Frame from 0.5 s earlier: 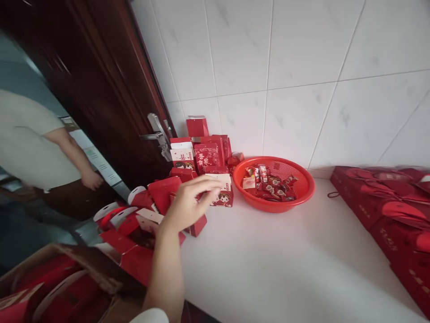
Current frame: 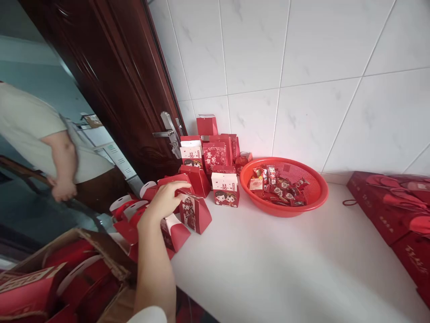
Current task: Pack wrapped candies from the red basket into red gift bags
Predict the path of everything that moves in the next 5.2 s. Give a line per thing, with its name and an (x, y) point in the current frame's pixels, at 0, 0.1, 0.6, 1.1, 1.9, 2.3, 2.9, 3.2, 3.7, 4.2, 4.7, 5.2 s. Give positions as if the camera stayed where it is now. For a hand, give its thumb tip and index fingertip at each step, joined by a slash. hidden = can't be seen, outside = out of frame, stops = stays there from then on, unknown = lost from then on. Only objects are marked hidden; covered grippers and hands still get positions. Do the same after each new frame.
red gift bag with cream wedding-couple panel: (193, 214) (194, 213) (243, 220) (267, 222) (264, 224) stops
bunch of red wrapped candies: hidden hidden hidden hidden hidden hidden hidden hidden hidden hidden (292, 170) (298, 178)
left hand: (183, 193)/(191, 187) (188, 192)/(195, 190) (236, 188)/(239, 185) (268, 204)/(264, 198) (270, 198)/(273, 200) (262, 205)/(265, 201) (274, 210)/(278, 209) (278, 212)/(281, 208) (284, 211)/(287, 210) (292, 207)/(292, 204) (290, 175)/(287, 176) (285, 163)/(286, 170)

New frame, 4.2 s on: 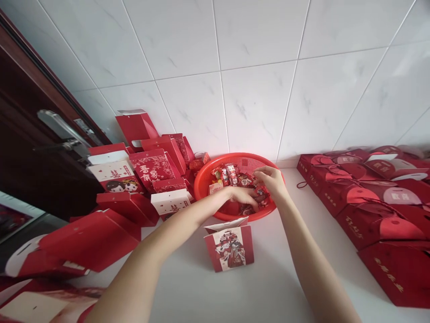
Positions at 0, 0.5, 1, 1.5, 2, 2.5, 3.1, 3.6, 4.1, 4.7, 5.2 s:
bunch of red wrapped candies: hidden (251, 170) (258, 178) (259, 176) (260, 172) (261, 174) (267, 172) (270, 171) (275, 170) stops
left hand: (257, 210)/(257, 207) (250, 175)/(246, 176) (243, 162)/(246, 168) (242, 173)/(251, 172) (244, 180)/(247, 166) (238, 191)/(243, 190) (237, 192)/(241, 194) (248, 189)/(251, 190) (249, 178)/(240, 181) (248, 198)/(255, 191) (244, 185)/(252, 177)
right hand: (254, 172)/(254, 173) (251, 166)/(250, 168) (249, 176)/(251, 173) (255, 173)/(260, 171) (256, 171)/(259, 168) (257, 167)/(260, 168) (265, 164)/(268, 166) (268, 164)/(272, 166) (274, 164)/(278, 166) stops

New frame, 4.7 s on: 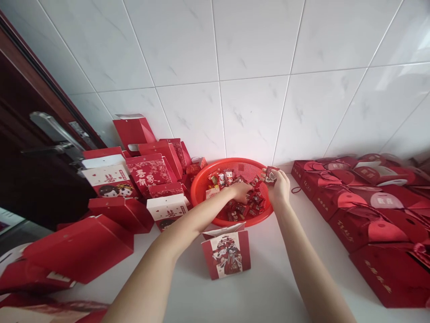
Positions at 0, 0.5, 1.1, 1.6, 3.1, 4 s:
left hand: (245, 203)/(252, 196) (242, 190)/(249, 182) (245, 194)/(253, 188) (253, 201)/(252, 201) unknown
right hand: (269, 168)/(274, 173) (270, 169)/(273, 172) (270, 170)/(272, 171) (270, 169)/(273, 172) (262, 170)/(265, 174) (263, 167)/(264, 169)

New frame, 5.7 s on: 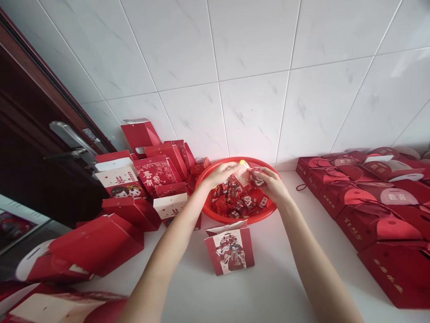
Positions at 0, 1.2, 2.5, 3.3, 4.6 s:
left hand: (240, 166)/(242, 169) (237, 216)/(230, 209) (230, 184)/(232, 170) (224, 181)/(228, 176) (230, 179)/(227, 177)

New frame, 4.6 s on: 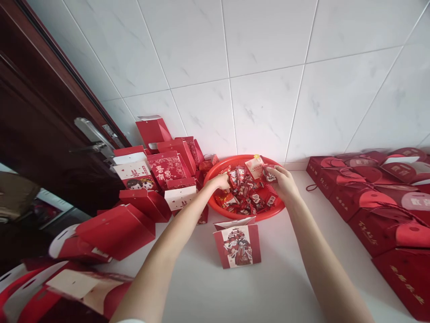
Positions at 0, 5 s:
bunch of red wrapped candies: (270, 174) (305, 257)
pale pink snack packet: (255, 166) (263, 182)
right hand: (264, 167)/(265, 167) (300, 247)/(291, 238)

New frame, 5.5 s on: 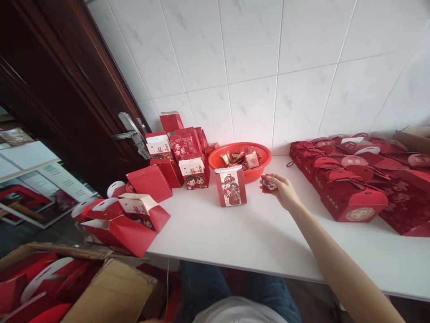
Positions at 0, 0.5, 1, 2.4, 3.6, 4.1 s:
red gift bag with cream wedding-couple panel: (230, 188) (230, 188) (231, 188) (246, 188) (247, 177) (247, 177)
bunch of red wrapped candies: (269, 184) (268, 183) (269, 184) (252, 153) (251, 162) (259, 150)
right hand: (264, 176)/(263, 178) (264, 174)/(262, 177) (264, 174)/(262, 178) (250, 149)/(247, 153) (250, 163)/(246, 165) (257, 149)/(253, 151)

